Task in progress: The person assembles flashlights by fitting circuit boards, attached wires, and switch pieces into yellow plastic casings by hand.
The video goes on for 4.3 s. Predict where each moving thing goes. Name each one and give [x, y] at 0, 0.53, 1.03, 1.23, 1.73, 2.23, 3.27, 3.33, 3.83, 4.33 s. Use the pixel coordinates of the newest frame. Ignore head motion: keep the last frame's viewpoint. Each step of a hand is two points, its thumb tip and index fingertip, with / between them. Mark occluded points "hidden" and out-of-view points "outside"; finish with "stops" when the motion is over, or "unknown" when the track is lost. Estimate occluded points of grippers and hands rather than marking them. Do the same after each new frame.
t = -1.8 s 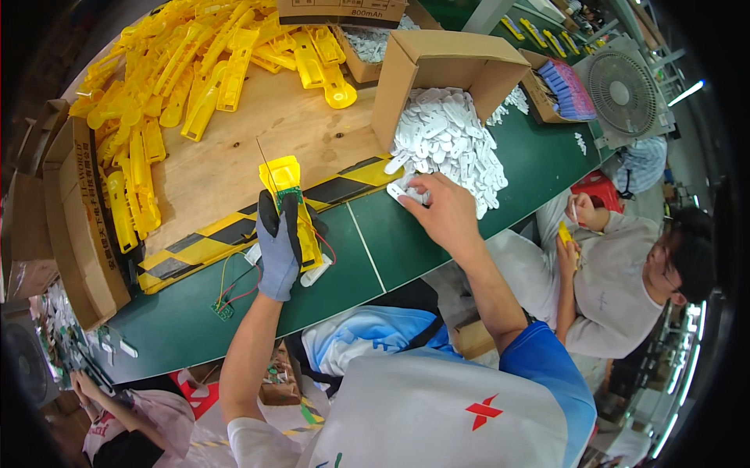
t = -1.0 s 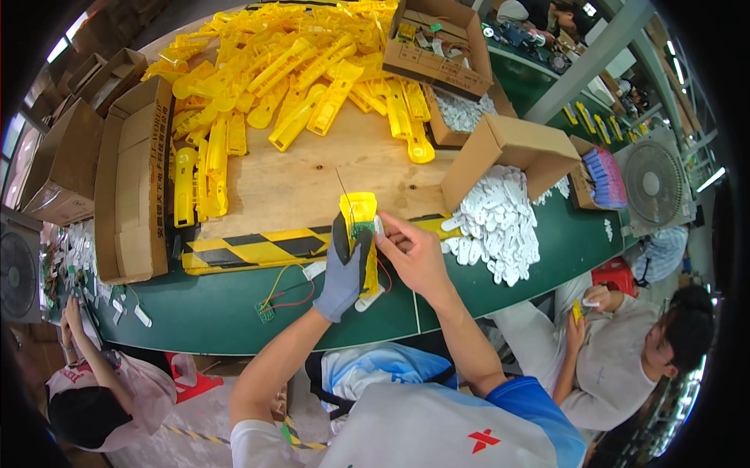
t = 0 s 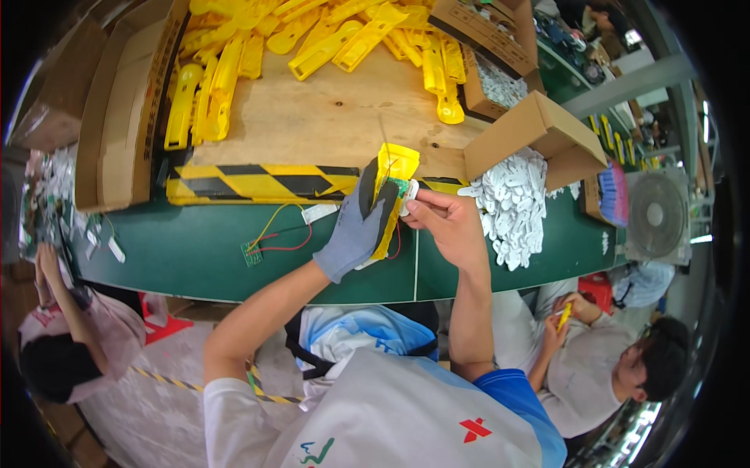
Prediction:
yellow flashlight casing with circuit board: [390, 199] [387, 196] [381, 202] [383, 204] [385, 207] [390, 211] [529, 265] [552, 262] [564, 224] [569, 239]
small white switch piece: [410, 193] [409, 185] [396, 187] [398, 192] [402, 198] [405, 206] hidden hidden hidden hidden
yellow flashlight casing: [432, 64] [432, 64] [432, 64] [432, 64] [432, 64] [432, 64] [432, 64] [432, 64] [409, 55] [374, 248]
left hand: [391, 191]/[384, 166] [395, 191]/[383, 161] [382, 194]/[380, 157] [384, 197]/[385, 178] [383, 200]/[388, 186] [384, 210]/[390, 194] [470, 156]/[469, 144] [456, 94]/[442, 85] [403, 90]/[387, 68] [339, 268]/[351, 222]
right hand: [411, 203]/[404, 192] [404, 200]/[404, 180] [392, 206]/[396, 172] [394, 210]/[399, 177] [396, 215]/[402, 187] [399, 220]/[404, 193] [514, 269]/[544, 234] [539, 265]/[565, 242] [562, 231]/[573, 225] [449, 268]/[460, 223]

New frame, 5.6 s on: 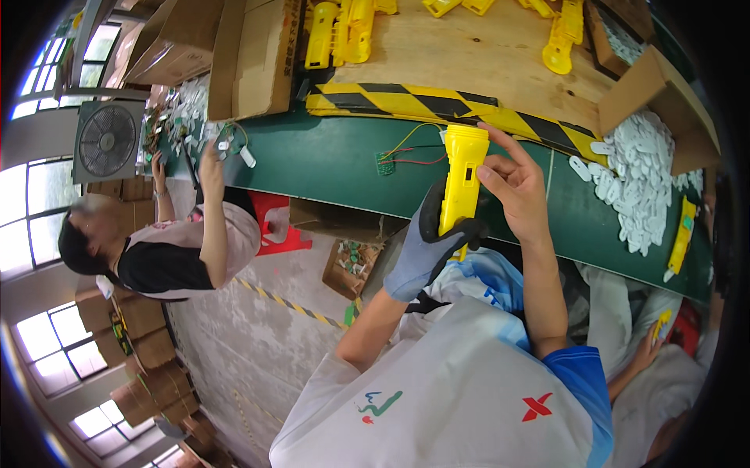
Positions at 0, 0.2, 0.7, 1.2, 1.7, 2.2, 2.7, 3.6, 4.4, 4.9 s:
yellow flashlight casing: [461, 187] [381, 230] [336, 234] hidden hidden hidden hidden hidden hidden hidden
yellow flashlight casing: [560, 47] [560, 47] [560, 47] [559, 41] [525, 121] [396, 94] [395, 138] [365, 186] [413, 34] [424, 56]
yellow flashlight casing: [572, 20] [572, 20] [572, 20] [572, 20] [511, 123] [494, 167] [568, 151] [535, 46] stops
green circuit board with wires and battery: [384, 163] [384, 163] [384, 163] [384, 163] [384, 163] [384, 163] [384, 163] [392, 167] [449, 159] [469, 146]
left hand: [476, 226]/[466, 183] [388, 247]/[378, 225] [332, 222]/[341, 219] [364, 232]/[364, 217] [457, 181]/[418, 108] [408, 135]/[408, 115] [416, 167]/[400, 138] [359, 191]/[363, 170] [427, 39]/[408, 19] [448, 82]/[436, 53]
right hand: [481, 170]/[482, 130] [470, 173]/[464, 144] [486, 192]/[482, 160] [562, 64]/[569, 52] [573, 129]/[560, 127] [529, 160]/[535, 145] [577, 177]/[532, 147] [466, 167]/[468, 147] [514, 165]/[524, 146] [485, 154]/[487, 140]

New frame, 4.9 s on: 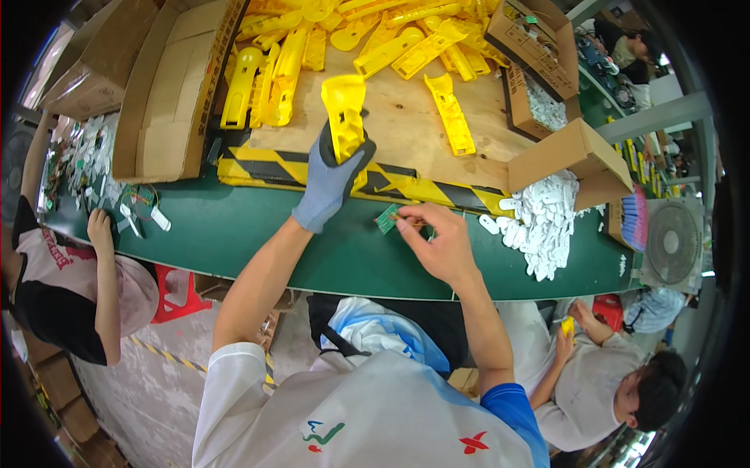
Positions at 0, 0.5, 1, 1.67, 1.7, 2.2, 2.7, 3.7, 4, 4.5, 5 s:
yellow flashlight casing: [346, 123] [384, 148] [362, 149] [410, 148] [408, 148] [400, 145] [392, 160] [412, 172] [418, 180] [403, 149] [380, 136]
green circuit board with wires and battery: [388, 219] [408, 169] [375, 180] [438, 157] [441, 153] [437, 160] [430, 169] [441, 162] [434, 168] [445, 160] [463, 185]
left hand: [367, 152]/[357, 120] [405, 185]/[392, 146] [375, 172]/[379, 152] [432, 144]/[432, 151] [432, 147]/[430, 152] [425, 169]/[413, 143] [413, 175]/[410, 147] [405, 151]/[420, 160] [416, 161]/[428, 167] [397, 131]/[406, 128] [371, 121]/[378, 114]
right hand: [403, 225]/[403, 211] [415, 192]/[412, 187] [445, 235]/[440, 212] [448, 171]/[454, 154] [452, 168]/[455, 152] [450, 163]/[442, 154] [446, 169]/[435, 162] [447, 174]/[445, 158] [442, 176]/[439, 162] [452, 167]/[448, 158] [476, 185]/[474, 161]

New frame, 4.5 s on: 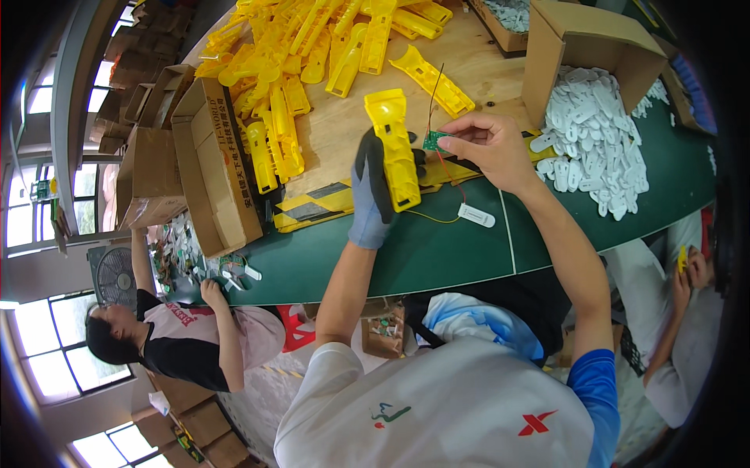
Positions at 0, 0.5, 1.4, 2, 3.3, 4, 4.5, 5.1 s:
yellow flashlight casing: [395, 150] [385, 141] [400, 135] [369, 132] [405, 122] [410, 119] [403, 123] [376, 147]
green circuit board with wires and battery: [435, 142] [428, 171] outside hidden hidden hidden hidden hidden
green circuit board with wires and battery: [230, 264] [230, 264] [230, 264] [230, 264] [230, 264] [261, 258] [461, 177] [455, 183]
left hand: [375, 140]/[392, 128] [366, 135]/[373, 124] [385, 131]/[387, 120] [352, 130]/[354, 114] [378, 113]/[404, 109] [374, 134]/[385, 122] [381, 116]/[400, 103] [265, 282]/[238, 290]
right hand: [444, 144]/[441, 135] [441, 164]/[432, 139] outside [436, 102]/[451, 78] [265, 293]/[238, 284] [263, 262]/[255, 261] [484, 168]/[484, 161] [480, 176]/[480, 170]

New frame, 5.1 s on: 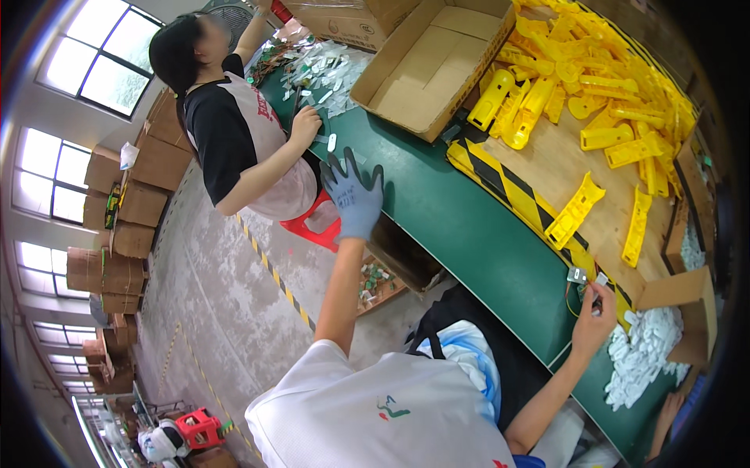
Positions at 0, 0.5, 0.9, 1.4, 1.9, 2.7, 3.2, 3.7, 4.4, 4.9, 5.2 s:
green circuit board with wires and battery: [577, 276] [571, 271] [571, 272] [603, 284] [585, 282] [578, 275] stops
green circuit board with wires and battery: hidden hidden [465, 211] [579, 274] [623, 234] [686, 235] [685, 223] [683, 220] hidden hidden hidden
left hand: [379, 171]/[349, 149] [375, 118]/[354, 104] [476, 211]/[480, 190] [586, 289]/[601, 257] [626, 256]/[628, 259] [670, 266]/[652, 284] [660, 261]/[659, 246] [663, 200]/[662, 206] [650, 140]/[657, 148] [661, 144]/[665, 153] [665, 177]/[669, 177]
right hand: [593, 290]/[596, 288] [590, 292]/[595, 289] [589, 294]/[595, 291] [629, 297]/[631, 290] [577, 338]/[580, 331] [683, 254]/[690, 243] [696, 241]/[697, 227] [690, 236]/[691, 222] unknown

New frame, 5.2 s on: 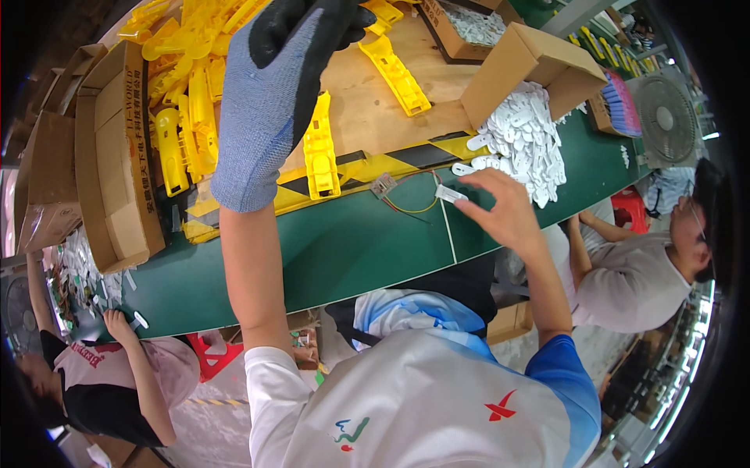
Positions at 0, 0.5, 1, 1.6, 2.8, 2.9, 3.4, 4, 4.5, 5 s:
yellow flashlight casing: [320, 147] [320, 147] [320, 147] [320, 147] [320, 147] [338, 152] [333, 132] [355, 142] [349, 148] [348, 147]
green circuit board with wires and battery: [383, 185] [442, 196] [438, 92] [400, 68] [418, 101] [406, 99] [361, 120] [353, 127] [343, 130] [341, 128]
left hand: [340, 19]/[356, 9] [437, 131]/[444, 89] [446, 109]/[452, 79] [396, 55]/[411, 9] [409, 93]/[414, 61] [343, 85]/[332, 69] [353, 138]/[333, 107] [339, 129]/[352, 118] [340, 136]/[347, 133] [334, 132]/[344, 130]
right hand: [463, 200]/[468, 180] [492, 169]/[495, 148] [566, 81]/[568, 63] [481, 194]/[490, 178] [426, 106]/[421, 95] [422, 105]/[418, 96] [392, 120]/[388, 114] [375, 125]/[379, 125] [367, 125]/[372, 129] [365, 125]/[363, 129]

